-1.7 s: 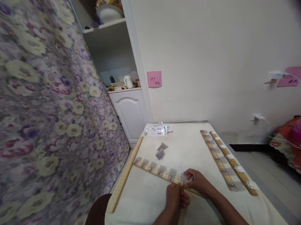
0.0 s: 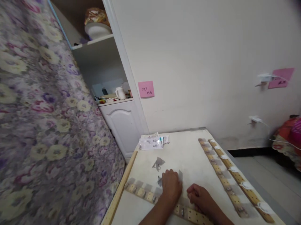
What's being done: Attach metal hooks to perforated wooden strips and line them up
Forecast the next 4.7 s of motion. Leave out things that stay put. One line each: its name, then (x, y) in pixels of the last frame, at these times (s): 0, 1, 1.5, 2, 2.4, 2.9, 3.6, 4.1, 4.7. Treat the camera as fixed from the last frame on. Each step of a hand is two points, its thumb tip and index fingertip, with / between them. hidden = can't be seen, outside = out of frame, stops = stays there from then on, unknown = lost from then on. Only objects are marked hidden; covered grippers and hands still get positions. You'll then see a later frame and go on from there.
metal hook on clear square pad: (181, 176) (187, 188) (189, 194) (194, 207) (201, 213) (201, 216) (201, 221) (201, 220) (196, 210)
left hand: (179, 180)/(179, 180) (186, 193)/(190, 197) (187, 196)/(186, 199) (184, 199)/(185, 204) outside (201, 223)/outside (200, 219)/outside stops
right hand: (188, 194)/(188, 194) (191, 189)/(190, 188) (190, 193)/(189, 191) (194, 197)/(197, 198) (198, 204)/(202, 205) (199, 207)/(202, 206) (198, 213)/(198, 210) outside/(198, 224) (202, 209)/(205, 209)

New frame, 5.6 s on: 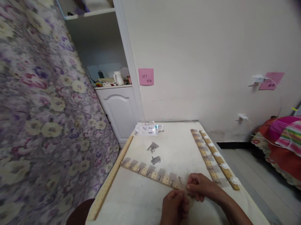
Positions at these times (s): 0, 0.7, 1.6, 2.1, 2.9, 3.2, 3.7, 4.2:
metal hook on clear square pad: (182, 185) (186, 191) (186, 187) stops
left hand: (184, 191)/(184, 196) (181, 197)/(181, 198) (184, 190)/(185, 195) (185, 193)/(187, 195) (185, 190)/(186, 195) stops
right hand: (187, 188)/(189, 187) (186, 181)/(185, 184) (186, 179)/(181, 179) (186, 181)/(182, 178) (186, 184)/(181, 179) (186, 186)/(181, 178) (186, 188)/(181, 179) (187, 189)/(181, 179)

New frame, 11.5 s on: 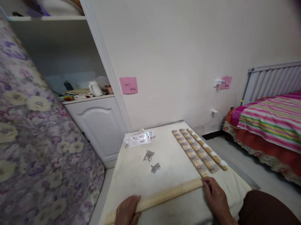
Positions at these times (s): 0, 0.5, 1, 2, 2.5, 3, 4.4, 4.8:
metal hook on clear square pad: (157, 167) (157, 167) (157, 167) (157, 167) (157, 170) (155, 175) (169, 174) (168, 175)
metal hook on clear square pad: hidden hidden hidden hidden hidden (152, 180) (148, 169) (153, 172)
metal hook on clear square pad: hidden hidden hidden hidden hidden (153, 183) (153, 183) (152, 177)
right hand: (205, 184)/(203, 182) (205, 187)/(203, 184) (206, 189)/(204, 184) (200, 187)/(200, 183) (161, 171)/(161, 174) (160, 174)/(162, 178) (172, 173)/(174, 180) (171, 175)/(173, 180)

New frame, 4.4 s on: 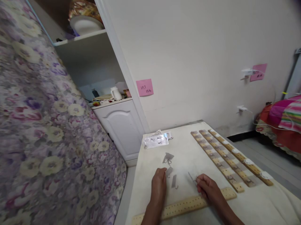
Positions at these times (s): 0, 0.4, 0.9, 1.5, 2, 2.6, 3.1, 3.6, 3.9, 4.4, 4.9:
metal hook on clear square pad: (192, 179) (191, 180) (191, 181) (186, 186) (168, 206) (167, 213) (166, 214) (153, 217) (141, 224) stops
metal hook on clear square pad: (169, 171) (174, 176) stops
metal hook on clear square pad: (174, 182) (174, 180) (163, 175) (161, 179) stops
left hand: (165, 176)/(169, 173) (174, 185)/(174, 183) (159, 175)/(161, 180) (162, 185)/(163, 187) (161, 203)/(163, 211) (158, 203)/(157, 217) (158, 205)/(160, 218) (149, 220)/outside outside outside outside
right hand: (196, 178)/(199, 186) (195, 180)/(198, 186) (195, 180)/(198, 186) (190, 185)/(192, 191) (172, 205)/(173, 209) (171, 201)/(173, 204) (164, 200)/(170, 204) (151, 205)/(153, 205) (143, 213)/(143, 212) (145, 212)/(144, 214) (146, 211)/(145, 214)

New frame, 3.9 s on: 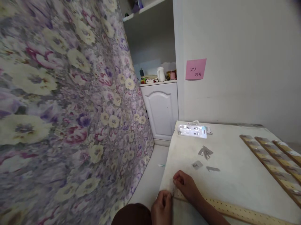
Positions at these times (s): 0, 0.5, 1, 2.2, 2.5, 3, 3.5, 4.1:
left hand: (170, 193)/(171, 200) (169, 194)/(170, 203) (168, 196)/(169, 203) (168, 196)/(169, 202) (168, 196)/(169, 202) (168, 200)/(169, 192) unknown
right hand: (176, 182)/(176, 182) (176, 182)/(175, 183) (177, 182)/(176, 184) (173, 187)/(175, 184) (174, 187)/(175, 184) (174, 189)/(176, 184) (174, 187)/(175, 183) (176, 189)/(176, 183)

